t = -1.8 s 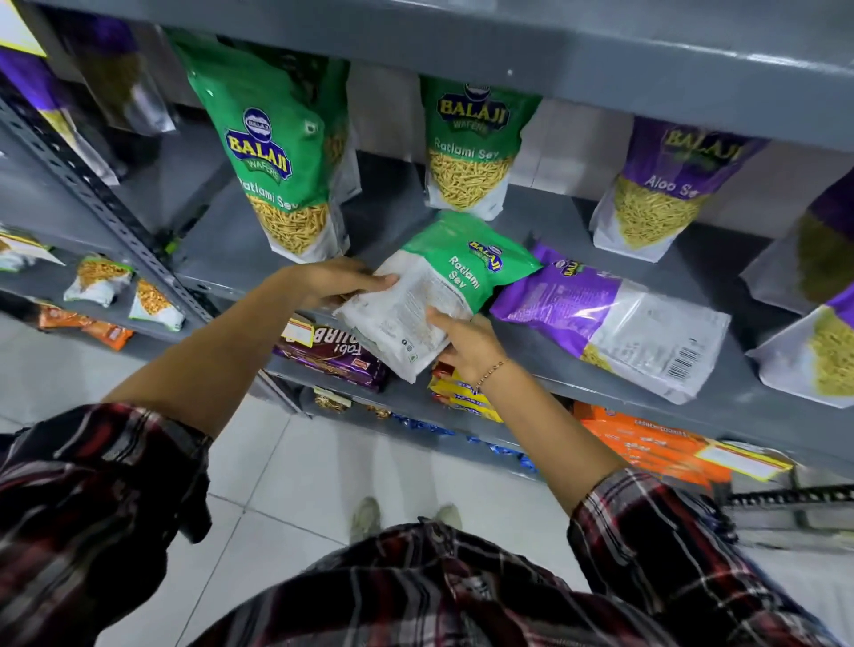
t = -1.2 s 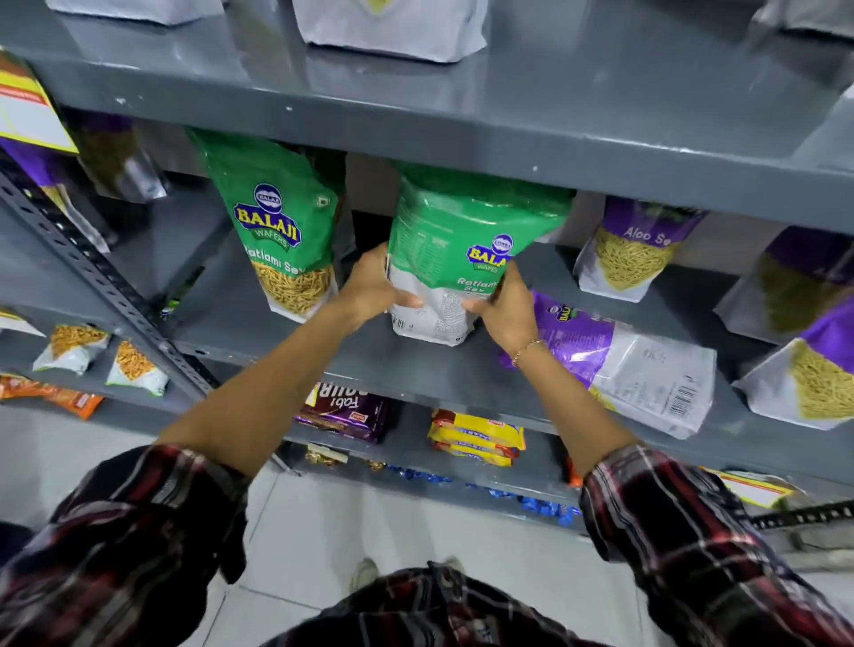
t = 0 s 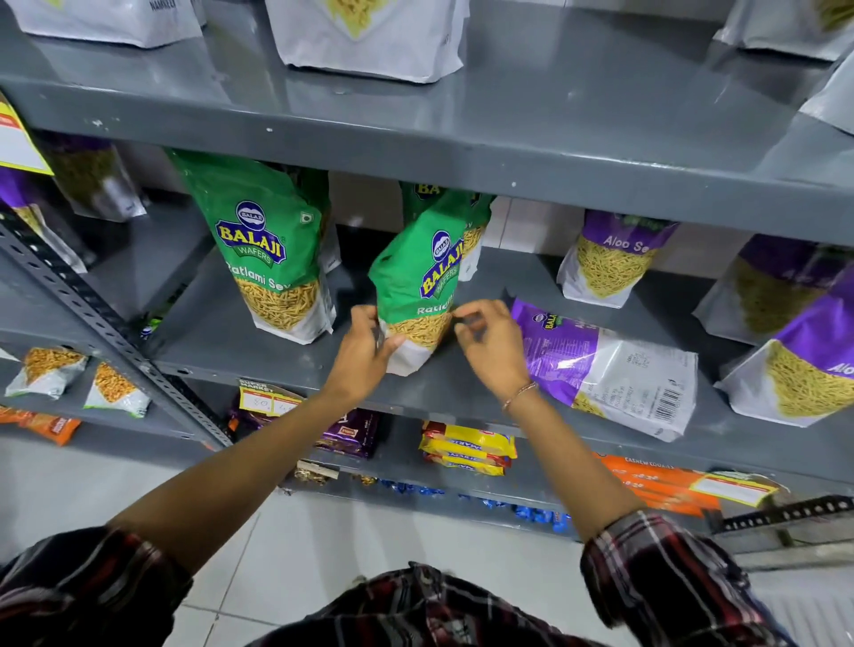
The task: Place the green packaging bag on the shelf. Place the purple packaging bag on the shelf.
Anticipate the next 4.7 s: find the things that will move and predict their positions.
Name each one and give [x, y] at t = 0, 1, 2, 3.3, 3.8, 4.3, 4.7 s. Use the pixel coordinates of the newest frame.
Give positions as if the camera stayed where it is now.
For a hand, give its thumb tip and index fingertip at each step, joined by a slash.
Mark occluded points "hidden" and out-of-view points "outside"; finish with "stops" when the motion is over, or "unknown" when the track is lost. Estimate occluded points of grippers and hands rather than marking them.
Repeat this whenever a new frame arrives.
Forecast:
purple Balaji Aloo Sev bag: [600, 367] [584, 366] [610, 340] [669, 311] [663, 306] [661, 299] [662, 311]
left hand: [402, 336]/[380, 319] [402, 360]/[404, 368] [589, 368]/[573, 380] [658, 381]/[622, 348] [587, 330]/[587, 309] [621, 373]/[598, 305] [615, 376]/[589, 325]
right hand: [460, 326]/[457, 314] [526, 321]/[533, 300] [658, 373]/[642, 357] [638, 400]/[644, 379] [648, 374]/[672, 352] [626, 373]/[643, 334] [629, 386]/[647, 346]

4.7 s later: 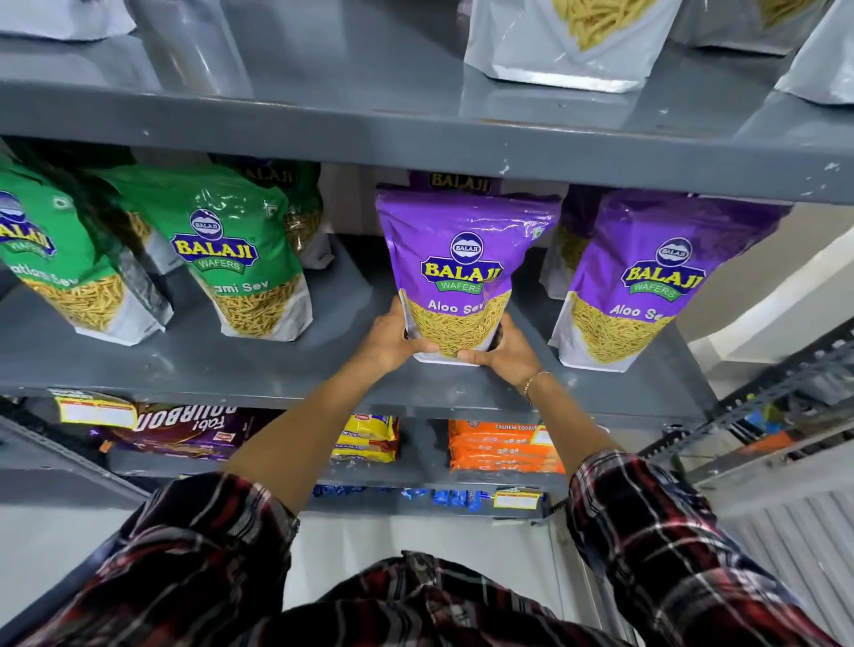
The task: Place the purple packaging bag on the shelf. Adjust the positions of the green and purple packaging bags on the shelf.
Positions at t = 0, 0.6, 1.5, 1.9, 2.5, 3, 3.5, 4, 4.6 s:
green Balaji Ratlami Sev bag: [229, 253] [229, 253] [229, 253] [229, 253] [229, 253] [229, 253] [223, 253] [183, 294] [106, 314]
purple Balaji Aloo Sev bag: [458, 273] [457, 317] stops
purple Balaji Aloo Sev bag: [654, 277] [654, 277] [648, 277] [685, 318] [426, 397] stops
left hand: [441, 344]/[419, 298] [433, 391]/[410, 342] [606, 345]/[569, 308] [614, 376]/[575, 342] [561, 436]/[543, 416] [267, 363]/[252, 356] [229, 310]/[221, 292] [216, 352]/[208, 329] [199, 374]/[195, 344]
right hand: [452, 352]/[475, 313] [449, 399]/[477, 352] [633, 357]/[647, 324] [647, 395]/[659, 354] [616, 434]/[619, 436] [302, 379]/[308, 373] [272, 324]/[301, 307] [266, 363]/[295, 342] [260, 376]/[288, 351]

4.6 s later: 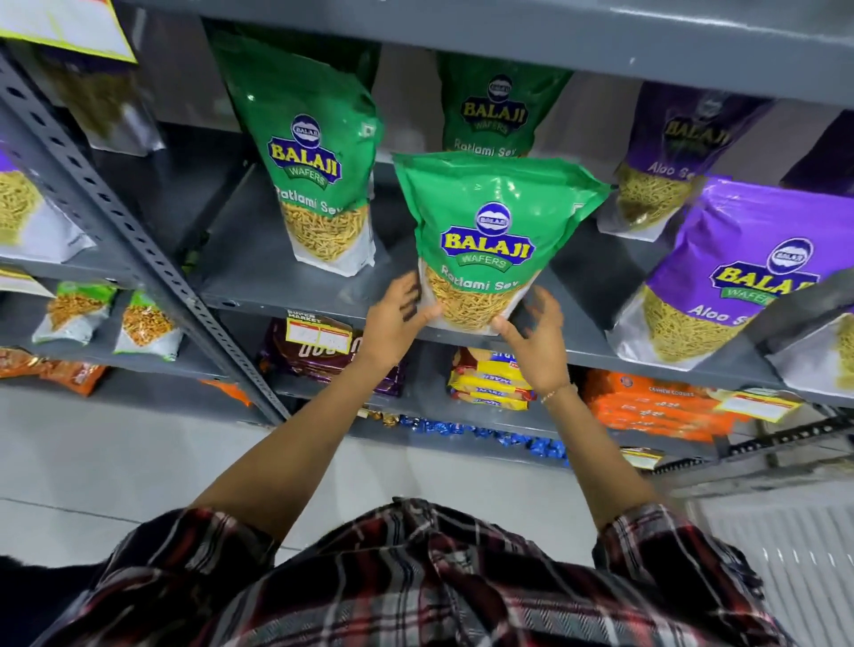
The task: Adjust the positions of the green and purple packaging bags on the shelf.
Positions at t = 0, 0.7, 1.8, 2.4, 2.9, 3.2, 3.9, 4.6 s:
green Balaji Ratlami Sev bag: [486, 243] [364, 235] [364, 235] [364, 235] [364, 235] [413, 243] [474, 241] [501, 242]
green Balaji Ratlami Sev bag: [311, 157] [326, 170] [290, 196] [297, 200] [289, 209] stops
left hand: [440, 308]/[424, 279] [303, 252]/[283, 218] [295, 296]/[274, 234] [296, 297]/[277, 247] [293, 317]/[248, 283] [421, 340]/[397, 285] [448, 330]/[414, 290] [680, 363]/[624, 311]
right hand: [498, 315]/[517, 294] [336, 241]/[361, 224] [325, 139]/[331, 100] [239, 119]/[255, 89] [288, 125]/[322, 90] [471, 162]/[485, 133] [504, 146]/[523, 126] [813, 220]/[812, 198]

